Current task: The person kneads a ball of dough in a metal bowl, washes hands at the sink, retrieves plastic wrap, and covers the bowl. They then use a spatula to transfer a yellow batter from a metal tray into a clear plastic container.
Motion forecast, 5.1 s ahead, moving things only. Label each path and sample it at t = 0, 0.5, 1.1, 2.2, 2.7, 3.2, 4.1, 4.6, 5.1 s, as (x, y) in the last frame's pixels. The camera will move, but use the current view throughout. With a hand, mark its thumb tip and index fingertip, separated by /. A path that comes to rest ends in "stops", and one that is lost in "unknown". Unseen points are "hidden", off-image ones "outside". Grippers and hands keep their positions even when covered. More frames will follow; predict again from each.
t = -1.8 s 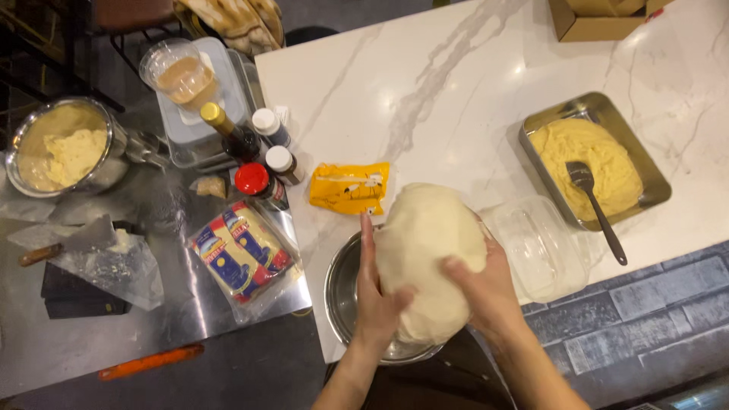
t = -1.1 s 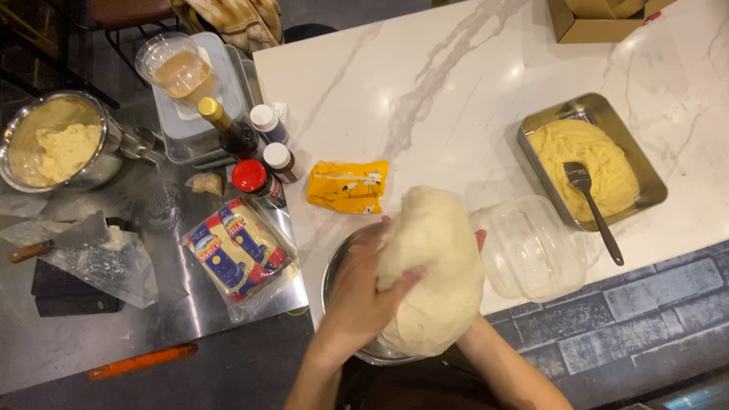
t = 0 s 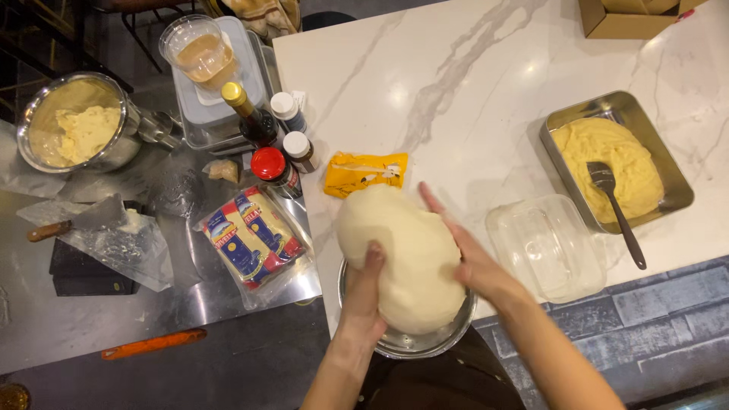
ball of white dough: (404, 260) (408, 273) (421, 299) (414, 313) (404, 297) (419, 260) (396, 275) (380, 258) (394, 258)
left hand: (371, 248)/(386, 229) (424, 264)/(360, 214) (330, 212)/(411, 193) (331, 275)/(388, 243) (327, 270)/(371, 234) (338, 299)/(304, 209) (351, 262)/(384, 238) (327, 267)/(365, 240) (315, 286)/(328, 232)
right hand: (463, 259)/(429, 196) (467, 226)/(396, 217) (460, 220)/(408, 239) (504, 235)/(611, 246) (484, 266)/(412, 263) (482, 219)/(430, 210) (403, 249)/(390, 225) (429, 209)/(376, 179) (416, 230)/(363, 232)

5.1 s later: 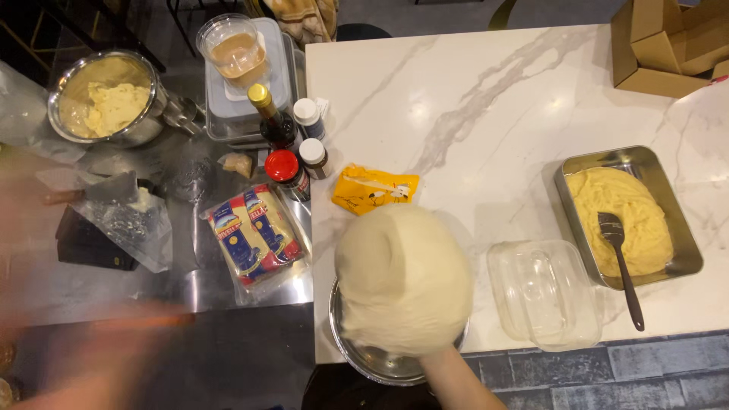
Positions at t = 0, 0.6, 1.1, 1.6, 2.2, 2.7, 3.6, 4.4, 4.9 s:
ball of white dough: (403, 279) (395, 292) (362, 272) (401, 303) (423, 321) (401, 326) (342, 291) (393, 281) (388, 300)
left hand: (321, 297)/(341, 243) (357, 262)/(394, 223) (360, 259)/(387, 222) (390, 293)/(386, 217) (308, 285)/(317, 190) (308, 279)/(366, 240) (301, 262)/(356, 220) (374, 288)/(378, 233) (389, 287)/(389, 256)
right hand: (429, 255)/(375, 248) (453, 278)/(415, 259) (600, 369)/(624, 283) (493, 301)/(447, 227) (438, 300)/(428, 257) (478, 336)/(437, 280) (404, 379)/(408, 276) (416, 259)/(420, 232) (397, 264)/(395, 261)

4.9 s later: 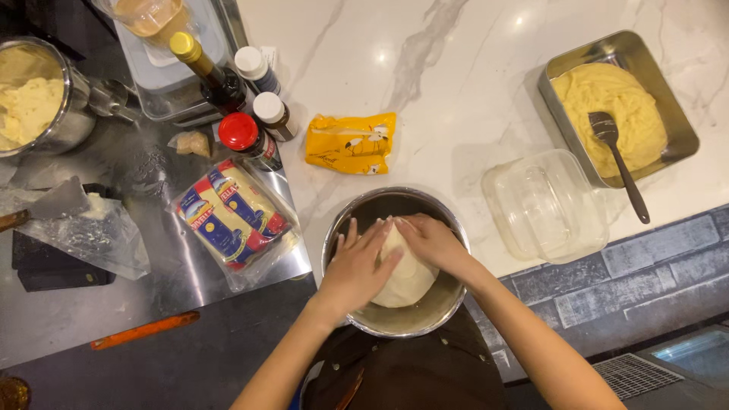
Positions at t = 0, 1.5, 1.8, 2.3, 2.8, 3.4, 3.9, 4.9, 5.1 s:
ball of white dough: (399, 266) (389, 227) (391, 223) (405, 240) (405, 240) hidden hidden hidden hidden
left hand: (397, 251)/(389, 219) (409, 206)/(403, 189) (399, 218)/(405, 191) (386, 233)/(396, 202) (468, 218)/(520, 206) outside outside outside outside
right hand: (399, 225)/(396, 221) (456, 204)/(448, 176) (449, 225)/(436, 197) (520, 281)/(523, 256) outside/(650, 385) outside outside outside outside

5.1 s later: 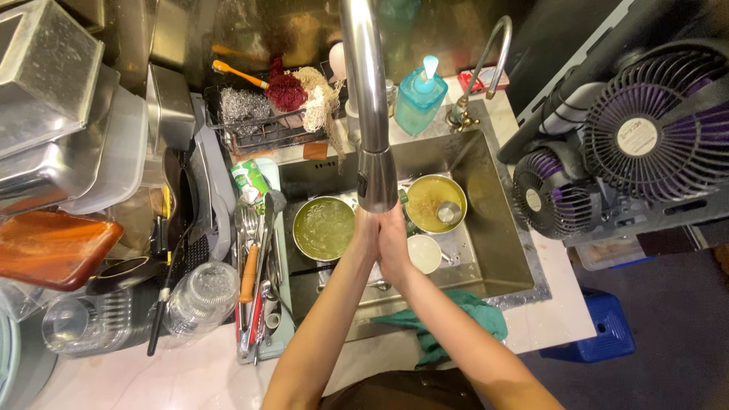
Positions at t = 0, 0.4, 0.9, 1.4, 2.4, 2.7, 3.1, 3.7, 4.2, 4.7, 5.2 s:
left hand: (379, 192)/(391, 194) (400, 213)/(407, 202) (396, 206)/(393, 200) (385, 213)/(387, 210) (396, 230)/(395, 226) (388, 239)/(392, 217) (406, 255)/(403, 205) (395, 250)/(400, 207) (392, 247)/(405, 208) (409, 237)/(422, 205) (403, 232)/(416, 203)
right hand: (384, 205)/(382, 191) (407, 187)/(399, 193) (377, 199)/(363, 203) (386, 203)/(372, 202) (388, 200)/(374, 206) (400, 205)/(375, 211) (403, 204)/(380, 200) (402, 196)/(380, 205) (403, 196)/(390, 203) (386, 228)/(413, 205) (389, 221)/(397, 201)

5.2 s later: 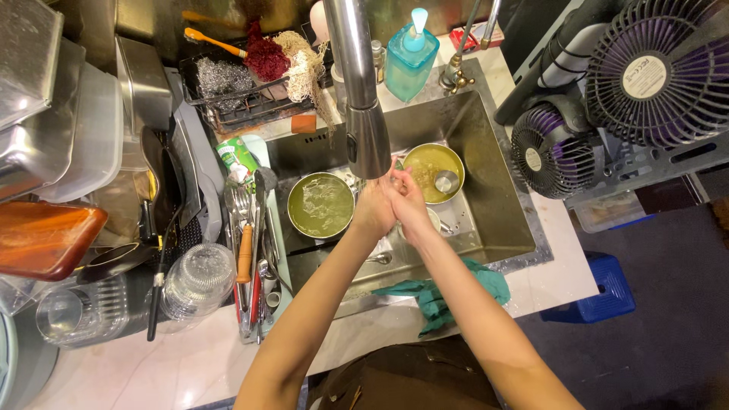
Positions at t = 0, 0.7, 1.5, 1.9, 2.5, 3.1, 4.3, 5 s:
left hand: (397, 198)/(408, 168) (397, 200)/(401, 169) (386, 216)/(388, 193) (397, 220)/(401, 194) (392, 222)/(396, 200) (388, 200)/(393, 189) (389, 182)/(385, 199) (388, 188)/(383, 203)
right hand: (382, 187)/(389, 168) (388, 185)/(396, 169) (392, 172)/(380, 184) (397, 170)/(390, 176) (396, 177)/(382, 182) (421, 178)/(387, 175) (396, 177)/(383, 182) (396, 181)/(385, 184)

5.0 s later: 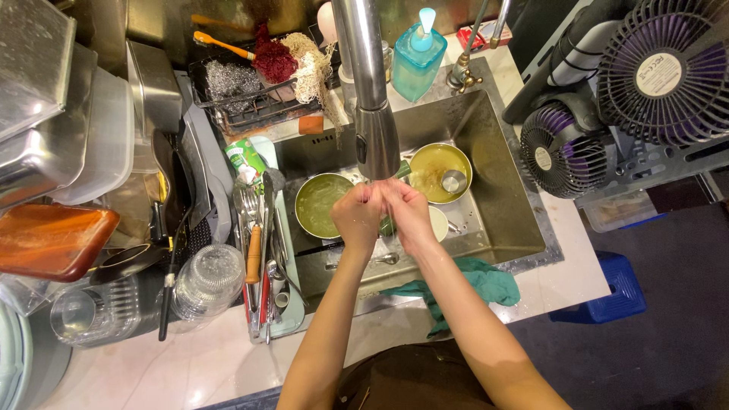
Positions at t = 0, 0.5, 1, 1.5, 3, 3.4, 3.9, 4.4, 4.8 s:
left hand: (379, 187)/(374, 202) (382, 189)/(373, 193) (364, 163)/(373, 158) (379, 185)/(379, 169) (378, 187)/(358, 170) (373, 187)/(352, 171) (378, 181)/(356, 162) (356, 168)/(358, 167) (369, 184)/(367, 173)
right hand: (386, 180)/(376, 183) (387, 178)/(381, 183) (375, 190)/(368, 178) (367, 210)/(368, 178) (367, 212)/(347, 188) (370, 207)/(346, 185) (370, 200)/(346, 175) (378, 215)/(364, 189) (369, 218)/(353, 188)

